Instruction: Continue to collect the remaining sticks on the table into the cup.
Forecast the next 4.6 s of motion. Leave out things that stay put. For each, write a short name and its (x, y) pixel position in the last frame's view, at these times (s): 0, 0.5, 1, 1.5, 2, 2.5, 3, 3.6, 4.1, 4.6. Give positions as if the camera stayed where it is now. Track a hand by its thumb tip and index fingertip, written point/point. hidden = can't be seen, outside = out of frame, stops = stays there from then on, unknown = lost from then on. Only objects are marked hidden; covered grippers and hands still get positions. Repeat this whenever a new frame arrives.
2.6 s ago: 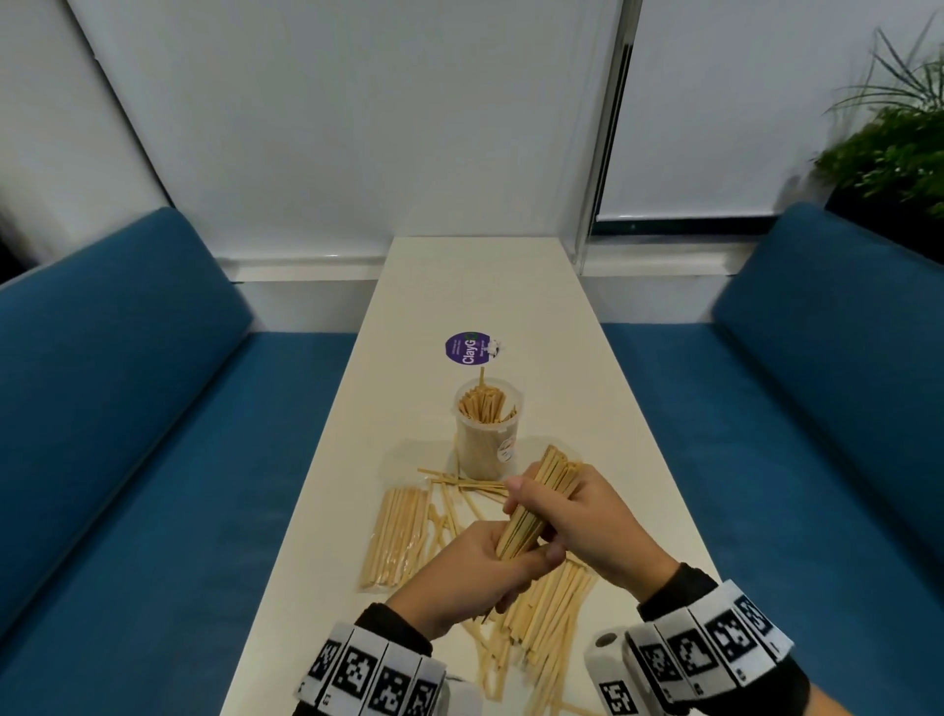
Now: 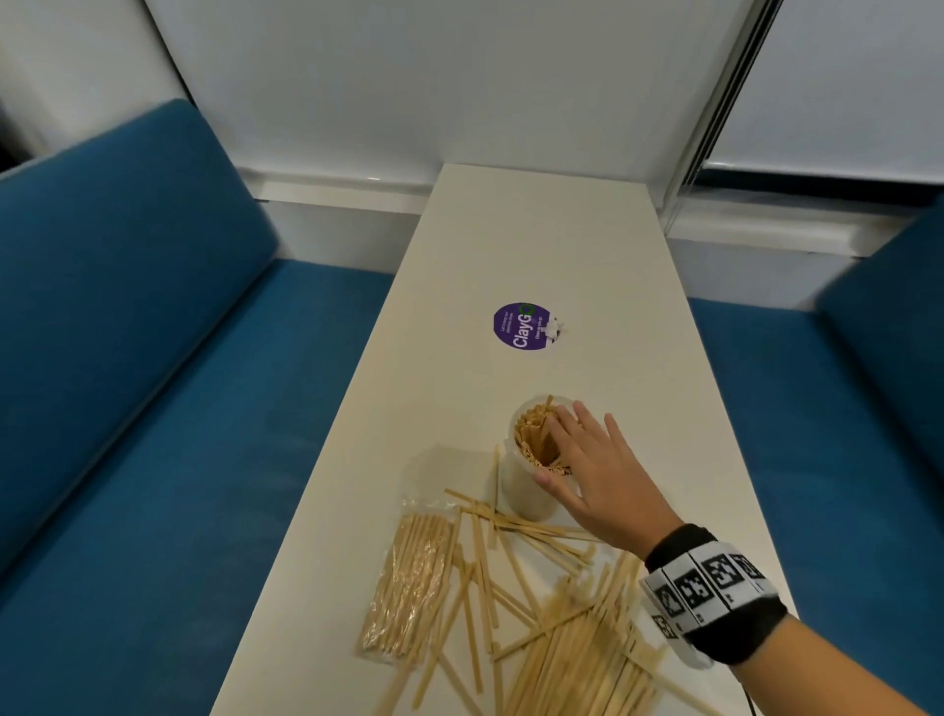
bundle of wooden sticks: (578, 650) (578, 650) (567, 620) (555, 624) (568, 620) (568, 580) (588, 627) (538, 653) (504, 618) (450, 578)

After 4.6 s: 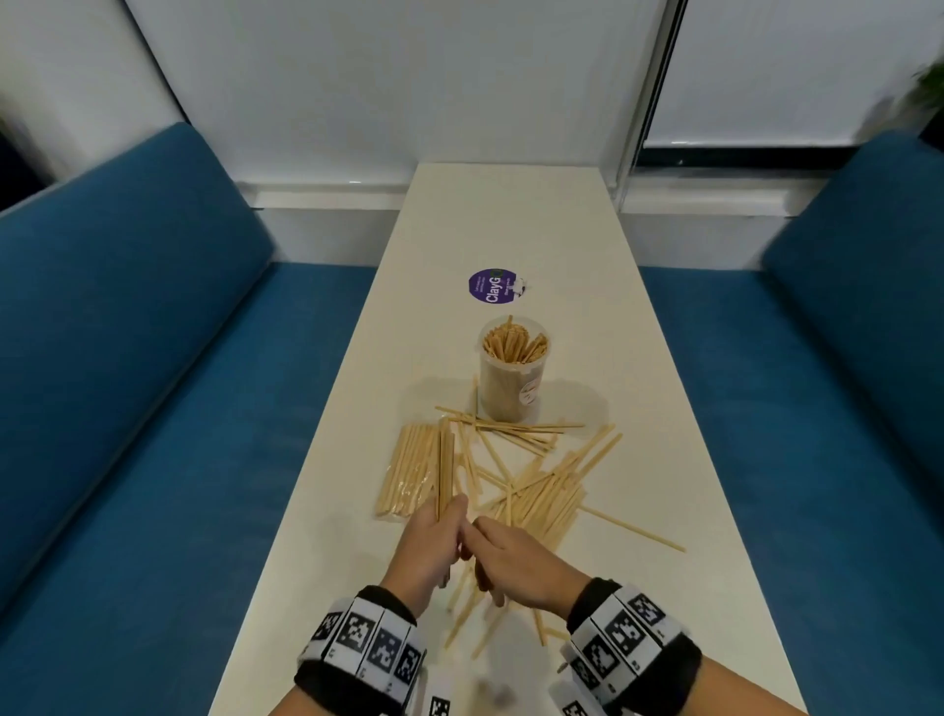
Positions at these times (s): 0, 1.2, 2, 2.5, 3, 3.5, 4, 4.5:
bundle of wooden sticks: (445, 480) (491, 489) (472, 424) (454, 387) (505, 428) (567, 460) (553, 434) (580, 426)
left hand: (462, 493)/(462, 520) (527, 480)/(522, 509) (506, 434)/(515, 454) (480, 384)/(489, 410) (534, 422)/(532, 451) (582, 503)/(578, 492) (520, 446)/(554, 454) (568, 473)/(564, 450)
right hand: (455, 513)/(462, 558) (523, 526)/(522, 539) (505, 475)/(511, 475) (548, 451)/(522, 480) (541, 403)/(511, 421) (555, 383)/(551, 439) (522, 384)/(527, 388) (591, 344)/(576, 400)

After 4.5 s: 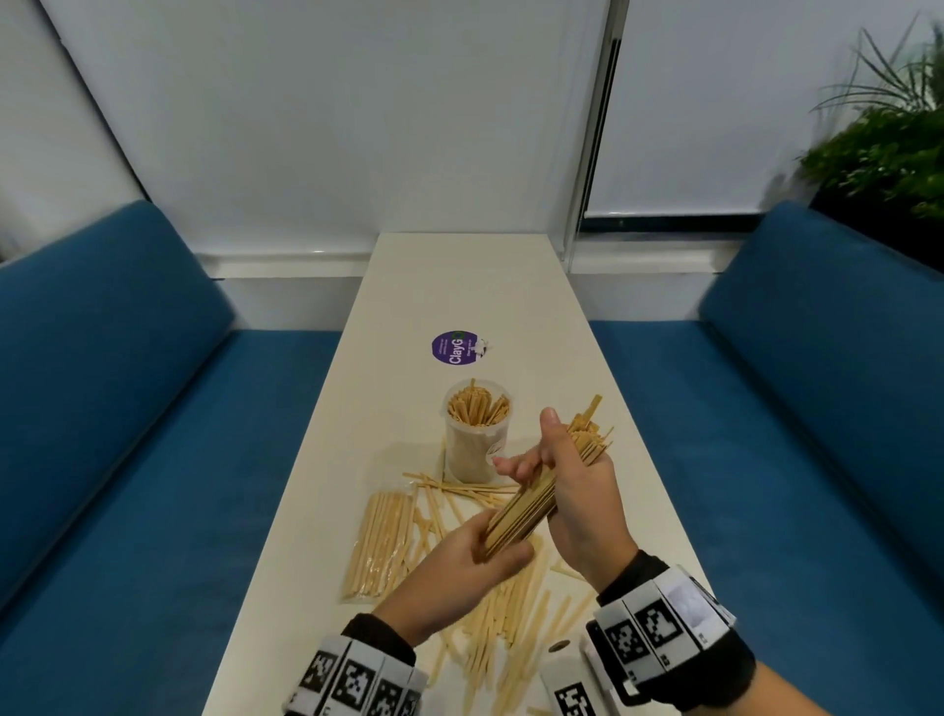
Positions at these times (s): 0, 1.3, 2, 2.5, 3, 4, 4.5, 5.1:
bundle of wooden sticks: (543, 490) (514, 519) (487, 501) (485, 467) (454, 472) (470, 406) hidden hidden
bundle of wooden sticks: hidden hidden hidden hidden (494, 575) (494, 575) (506, 559) (506, 557)
left hand: (535, 539)/(531, 513) (530, 541)/(519, 564) (443, 502)/(497, 513) (490, 507)/(492, 491) (451, 505)/(445, 488) (381, 605)/(387, 612) (523, 568)/(469, 539) (497, 582)/(493, 570)
right hand: (546, 410)/(535, 466) (497, 467)/(512, 403) (464, 467)/(484, 490) (451, 452)/(469, 471) (456, 410)/(471, 428) (460, 405)/(474, 409) (562, 472)/(551, 468) (590, 578)/(578, 577)

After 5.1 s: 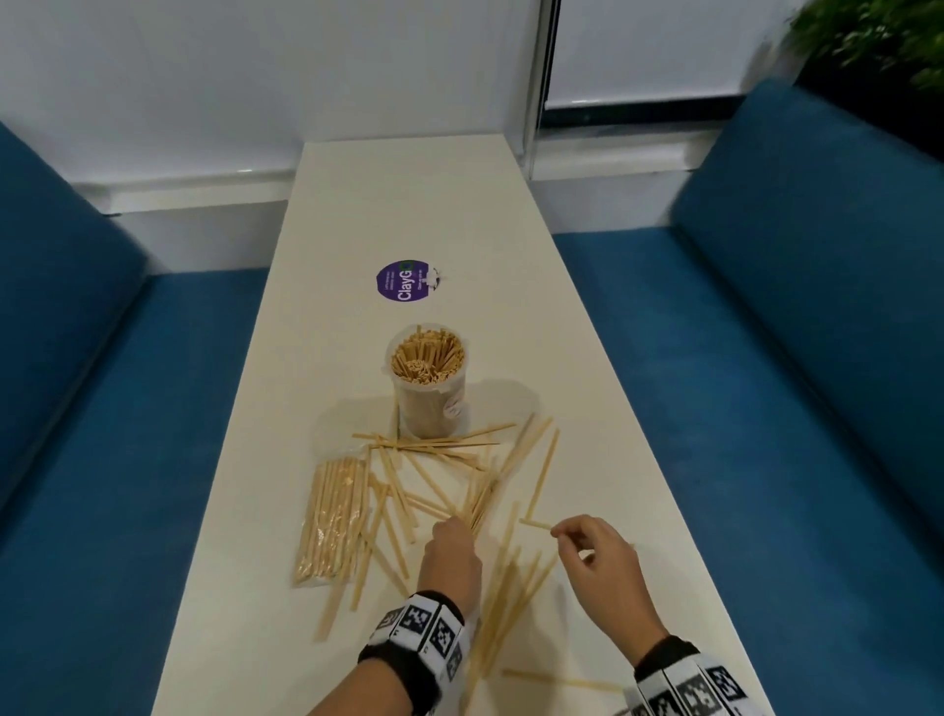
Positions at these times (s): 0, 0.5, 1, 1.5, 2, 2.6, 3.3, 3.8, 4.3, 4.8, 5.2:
bundle of wooden sticks: (472, 517) (457, 548) (496, 503) (516, 509) (490, 477) (478, 498) (423, 527) (355, 534) (372, 523) (321, 636) (325, 630)
small bunch of wooden sticks: hidden hidden hidden hidden hidden hidden (490, 655) (490, 655) (490, 655) (489, 613) (494, 600)
left hand: (463, 545)/(460, 531) (474, 522)/(485, 520) (497, 513)/(492, 484) (454, 497)/(441, 446) (439, 522)/(482, 532) (447, 524)/(454, 542) (453, 503)/(477, 518) (340, 479)/(382, 501) (395, 493)/(411, 531) (344, 595)/(354, 622) (348, 591)/(356, 617)
right hand: (561, 537)/(548, 539) (464, 513)/(462, 531) (472, 483)/(455, 483) (516, 453)/(500, 466) (459, 454)/(452, 470) (424, 480)/(438, 517) (420, 554)/(427, 478) (410, 562)/(454, 480) (442, 537)/(423, 547) (513, 580)/(455, 543) (521, 585)/(498, 585)

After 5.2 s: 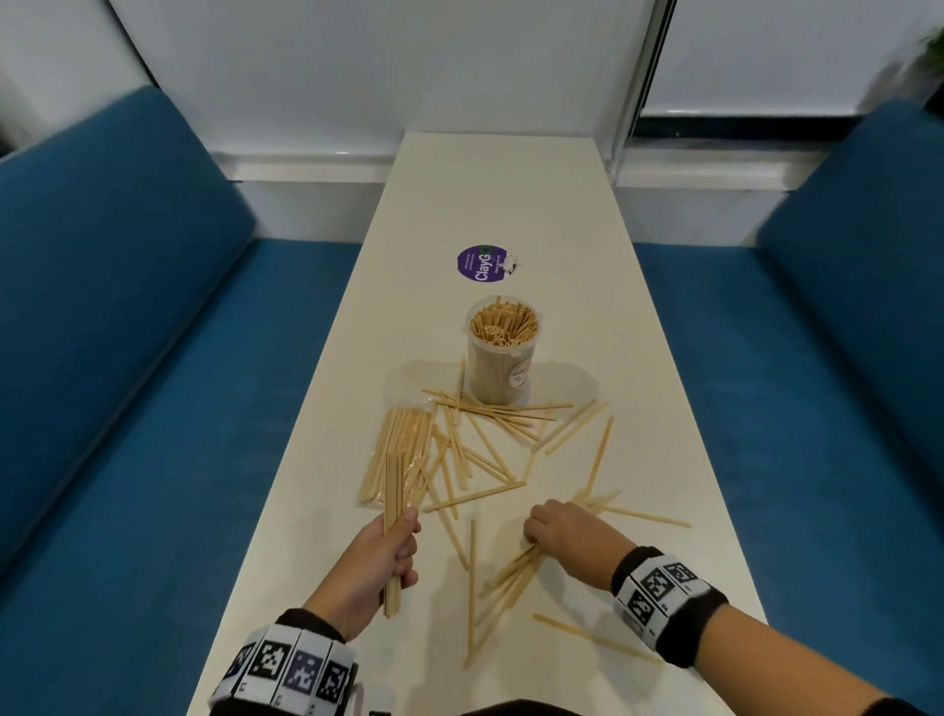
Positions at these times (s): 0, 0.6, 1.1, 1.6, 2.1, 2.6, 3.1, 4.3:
bundle of wooden sticks: (392, 531) (414, 530) (490, 475) (475, 457) (466, 426) (511, 448) (584, 435) (529, 431)
small bunch of wooden sticks: (534, 554) (516, 487) hidden hidden hidden hidden hidden hidden
left hand: (414, 506)/(418, 529) (445, 508)/(442, 530) (528, 443)/(509, 457) (480, 418)/(488, 444) (472, 392)/(470, 402) (535, 443)/(546, 452) (507, 456)/(562, 486) (546, 469)/(539, 474)
right hand: (560, 546)/(539, 542) (558, 521)/(543, 519) (494, 499)/(463, 467) (489, 486)/(502, 452) (541, 448)/(509, 477) (511, 426)/(504, 425) (572, 376)/(555, 436) (498, 395)/(562, 318)

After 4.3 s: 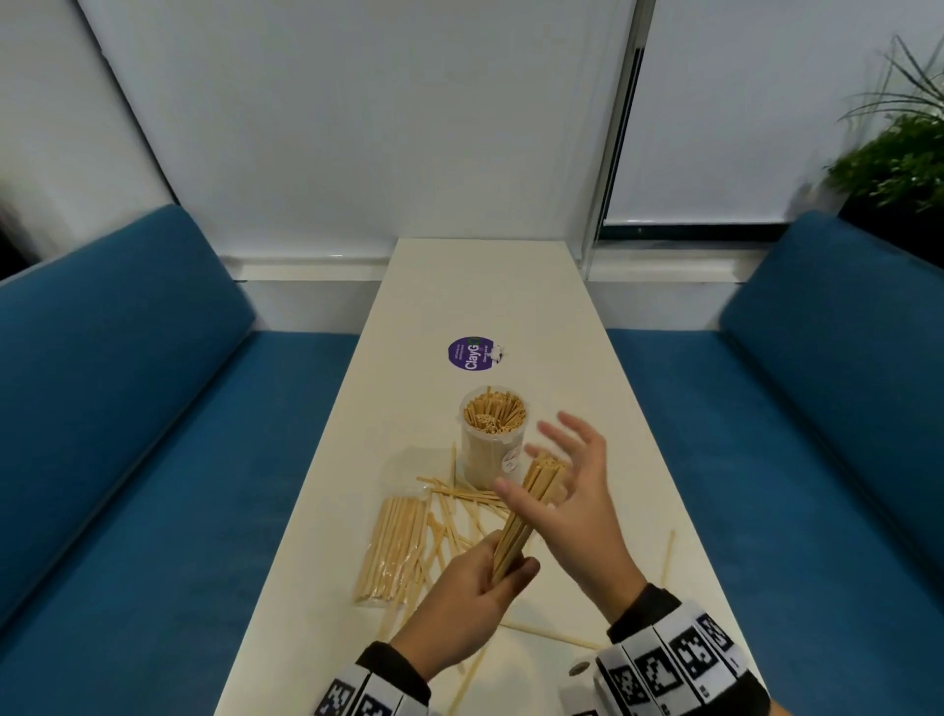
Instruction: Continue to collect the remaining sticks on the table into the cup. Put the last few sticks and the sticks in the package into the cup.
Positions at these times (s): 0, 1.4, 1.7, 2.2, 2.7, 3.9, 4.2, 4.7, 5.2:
a few wooden sticks: hidden (535, 621) (535, 621) (535, 621) (535, 621) (548, 639) (672, 531) (576, 533) hidden
loose pile of wooden sticks: (466, 534) (466, 534) (466, 534) (466, 534) (466, 534) (466, 534) (475, 543) (478, 542) (491, 554)

